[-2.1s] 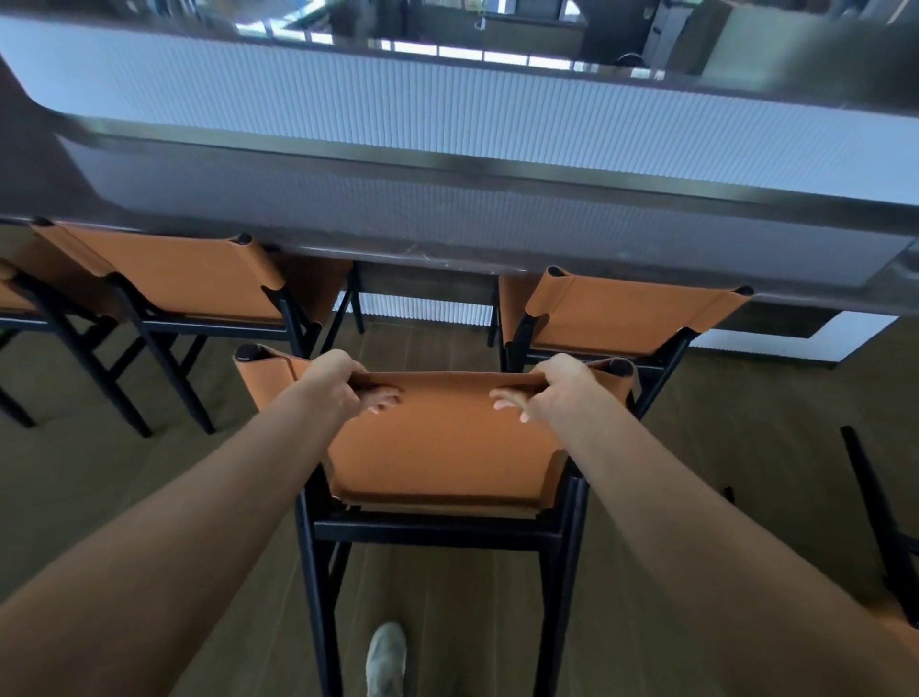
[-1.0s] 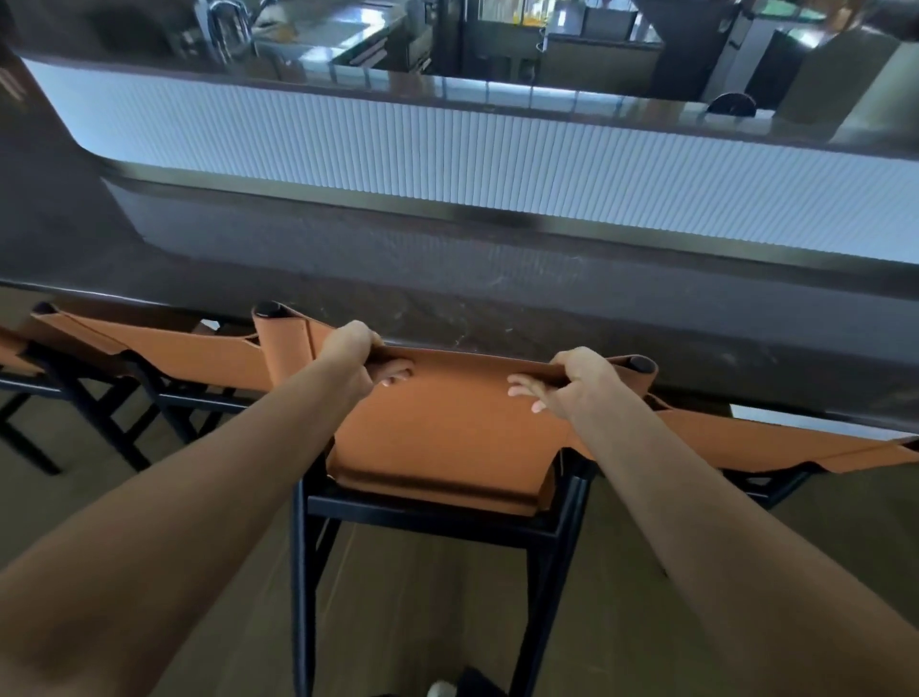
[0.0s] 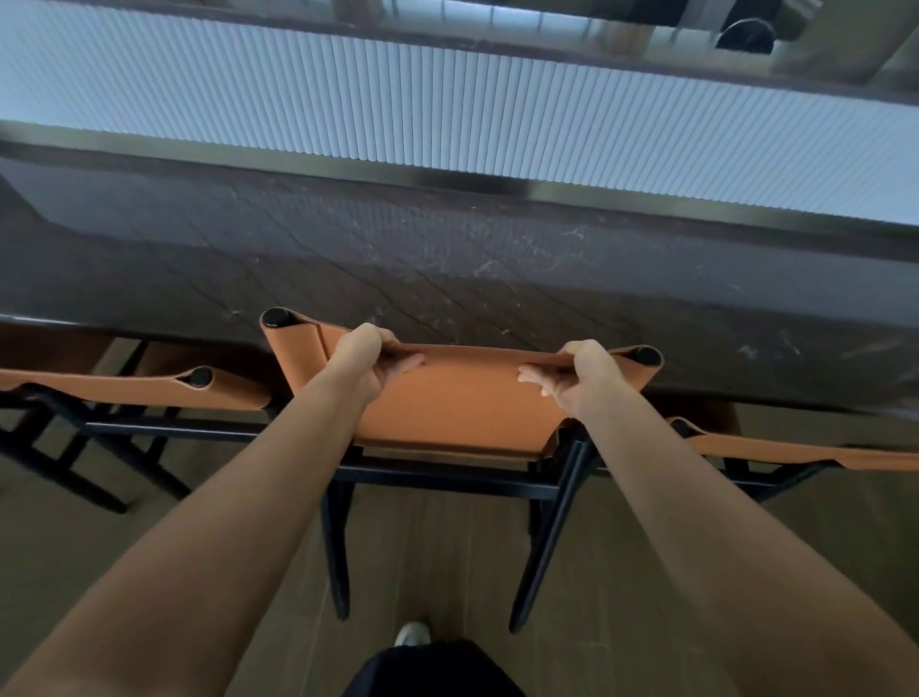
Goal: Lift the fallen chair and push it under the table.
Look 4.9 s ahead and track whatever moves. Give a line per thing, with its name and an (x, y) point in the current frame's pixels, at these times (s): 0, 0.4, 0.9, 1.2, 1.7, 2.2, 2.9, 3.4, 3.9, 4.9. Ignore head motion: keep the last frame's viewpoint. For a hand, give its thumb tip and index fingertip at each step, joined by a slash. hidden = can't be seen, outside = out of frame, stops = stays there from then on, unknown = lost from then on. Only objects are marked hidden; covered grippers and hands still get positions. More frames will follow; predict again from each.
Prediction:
orange leather chair with black frame: (457, 420) (445, 434) (444, 443) (435, 440) (443, 433) (444, 447) (439, 455) (436, 469) (428, 532) (428, 532)
left hand: (399, 348)/(406, 341) (396, 362)/(398, 366) (392, 396)/(398, 397) (379, 416)/(378, 407) (385, 417)/(390, 411) (387, 441)/(391, 436) (391, 437)/(392, 434) (394, 444)/(389, 438) (524, 528)/(504, 490) outside
right hand: (549, 359)/(553, 360) (548, 385)/(552, 386) (554, 412)/(556, 402) (532, 433)/(539, 416) (533, 440)/(537, 424) (534, 465)/(540, 450) (526, 456)/(537, 449) (534, 470)/(534, 468) (708, 612)/(687, 572) outside

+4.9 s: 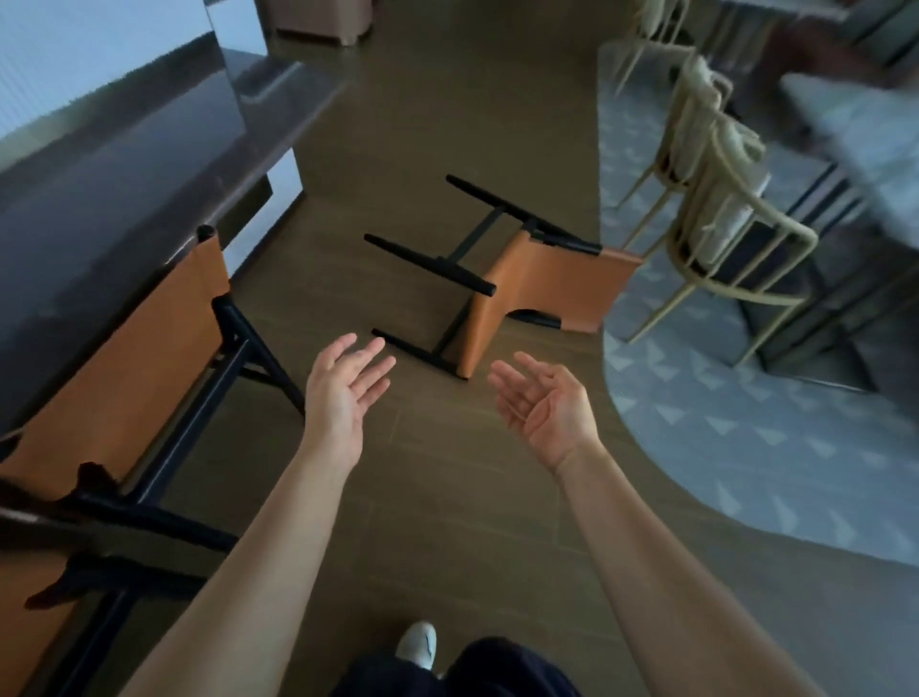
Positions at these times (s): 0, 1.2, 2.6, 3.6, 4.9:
left hand: (357, 354)/(355, 332) (661, 233)/(662, 226) (690, 176)/(679, 175) (640, 260)/(636, 256) (607, 316)/(599, 316)
right hand: (534, 370)/(513, 357) (759, 264)/(745, 261) (741, 178)/(724, 180) (656, 260)/(651, 261) (605, 300)/(603, 304)

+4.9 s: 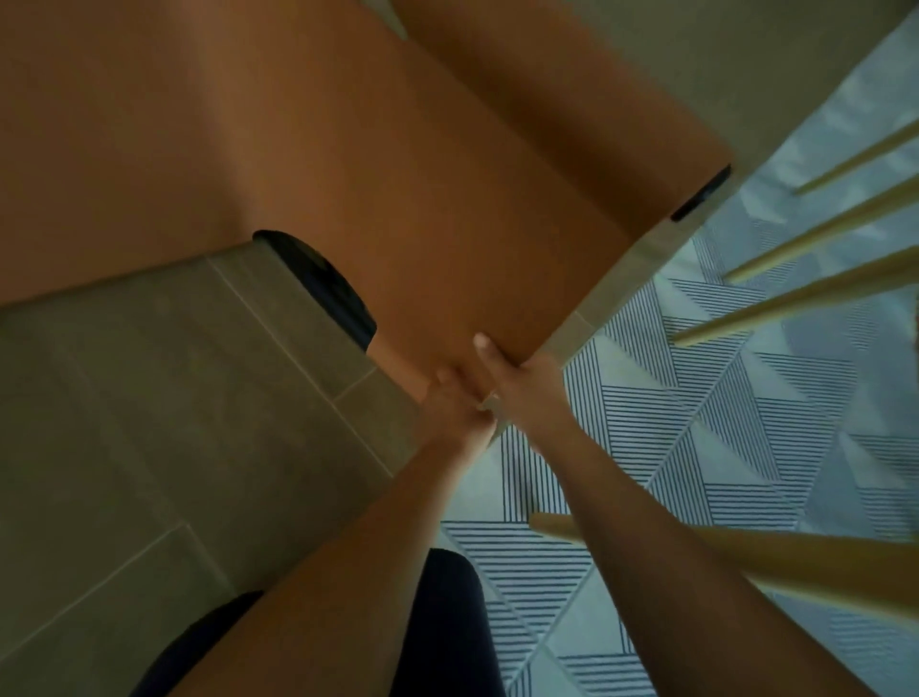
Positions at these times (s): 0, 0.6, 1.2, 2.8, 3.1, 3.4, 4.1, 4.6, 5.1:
orange leather chair with black frame: (266, 137) (233, 79) outside outside outside outside outside outside outside
left hand: (491, 396)/(470, 381) (489, 354)/(462, 352) (450, 232)/(448, 251) unknown
right hand: (478, 334)/(486, 350) (466, 299)/(475, 348) (422, 81)/(446, 177) unknown

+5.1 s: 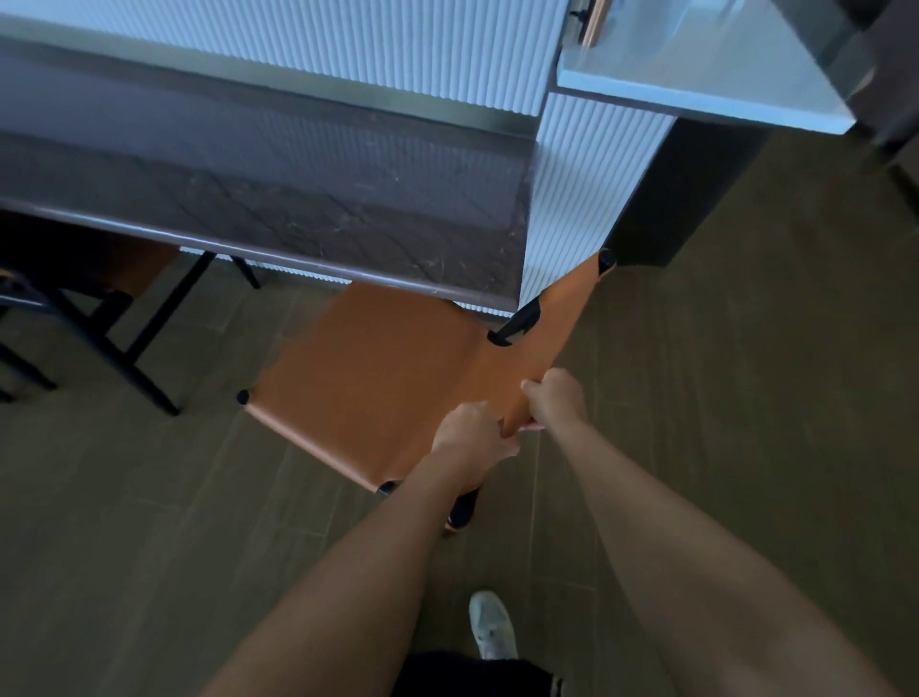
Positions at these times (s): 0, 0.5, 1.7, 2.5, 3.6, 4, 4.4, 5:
orange leather chair with black frame: (424, 391) (464, 372) (502, 364) (516, 359) (418, 381) (344, 391) (280, 350) (197, 316)
left hand: (507, 440)/(493, 448) (530, 409)/(514, 407) (524, 402)/(516, 406) (501, 382)/(502, 406) (386, 439)/(376, 430) (281, 453)/(280, 437) (171, 398)/(174, 380) (59, 327)/(62, 311)
right hand: (528, 383)/(531, 391) (545, 361)/(543, 365) (551, 358)/(543, 375) (568, 292)/(563, 314) (509, 350)/(511, 331) (447, 378)/(459, 359) (369, 359)/(387, 344) (269, 335)/(301, 331)

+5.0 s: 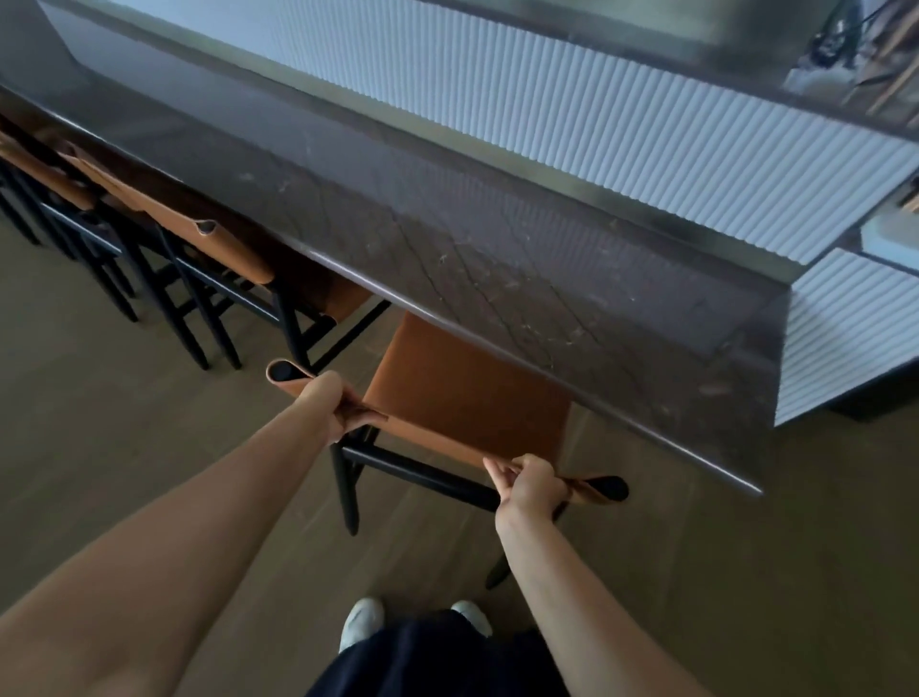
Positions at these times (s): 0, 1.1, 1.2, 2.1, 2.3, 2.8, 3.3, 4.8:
orange leather chair with black frame: (457, 428) (379, 398) (379, 397) (393, 386) (390, 374) (395, 360) (416, 353) (418, 362)
left hand: (349, 408)/(355, 394) (288, 360)/(300, 348) (289, 360)/(296, 351) (294, 346)/(303, 343) (308, 317)/(316, 316) (320, 313)/(326, 305) (351, 309)/(358, 303) (347, 298)/(355, 302)
right hand: (516, 468)/(538, 464) (407, 437)/(436, 441) (408, 434)/(435, 438) (417, 421)/(436, 423) (436, 402)/(456, 406) (436, 390)/(460, 390) (461, 377)/(480, 376) (509, 389)/(512, 397)

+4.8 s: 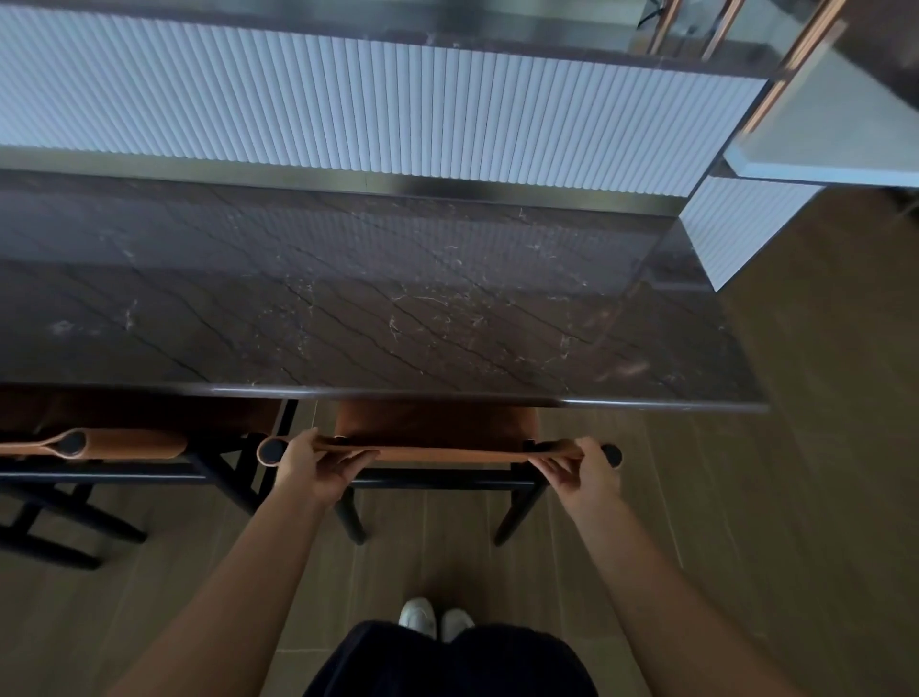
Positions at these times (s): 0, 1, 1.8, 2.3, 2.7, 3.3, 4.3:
orange leather chair with black frame: (86, 450) (86, 450) (86, 450) (86, 450) (86, 450) (86, 450) (65, 445)
left hand: (329, 431)/(341, 430) (332, 443)/(342, 443) (374, 469)/(364, 456) (284, 512)/(294, 495) outside/(22, 683) outside outside
right hand: (564, 441)/(565, 443) (567, 441)/(568, 444) (547, 451)/(555, 444) (482, 482)/(470, 476) (305, 596)/(299, 587) (22, 577)/(71, 562) (39, 424)/(37, 442)

